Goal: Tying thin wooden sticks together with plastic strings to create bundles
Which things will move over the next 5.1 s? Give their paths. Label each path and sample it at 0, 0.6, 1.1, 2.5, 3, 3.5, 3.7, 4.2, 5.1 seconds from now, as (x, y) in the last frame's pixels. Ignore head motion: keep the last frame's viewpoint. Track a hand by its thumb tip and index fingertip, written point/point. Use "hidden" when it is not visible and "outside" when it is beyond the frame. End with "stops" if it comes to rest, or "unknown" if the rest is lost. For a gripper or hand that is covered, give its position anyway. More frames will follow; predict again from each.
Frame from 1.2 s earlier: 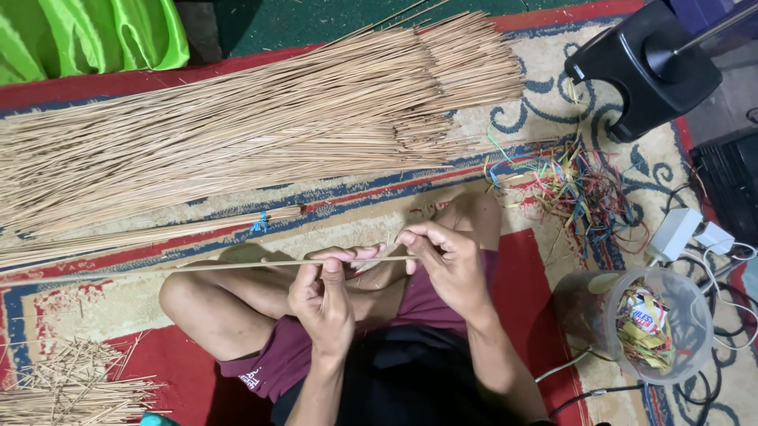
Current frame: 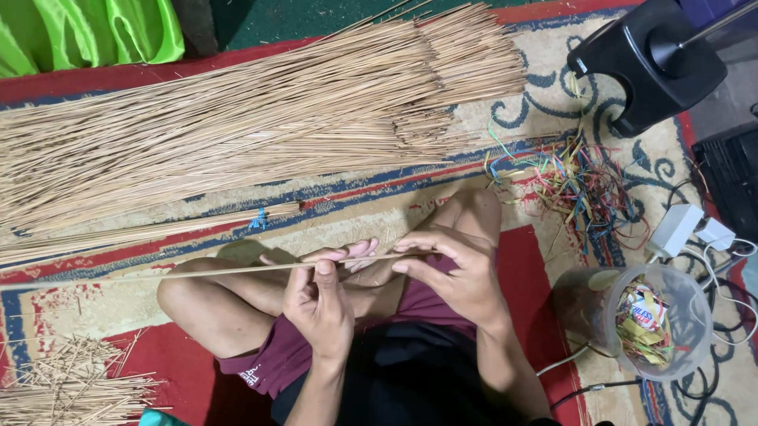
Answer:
long thin wooden stick: (216, 271) (222, 272) (220, 270) (237, 267) (202, 262) (211, 264) (216, 261) (205, 251) (215, 271)
left hand: (323, 262)/(339, 258) (335, 259)/(352, 256) (332, 261)/(348, 256) (277, 263)/(292, 259) (347, 253)/(341, 252) (338, 244)/(336, 243) (344, 243)/(342, 242) (354, 243)/(351, 240) (321, 255)/(317, 252)
right hand: (396, 268)/(401, 246) (419, 232)/(413, 234) (397, 259)/(402, 252) (547, 198)/(527, 232) (420, 255)/(417, 250) (454, 235)/(442, 244) (457, 221)/(449, 244) (423, 236)/(416, 234) (442, 242)/(442, 238)

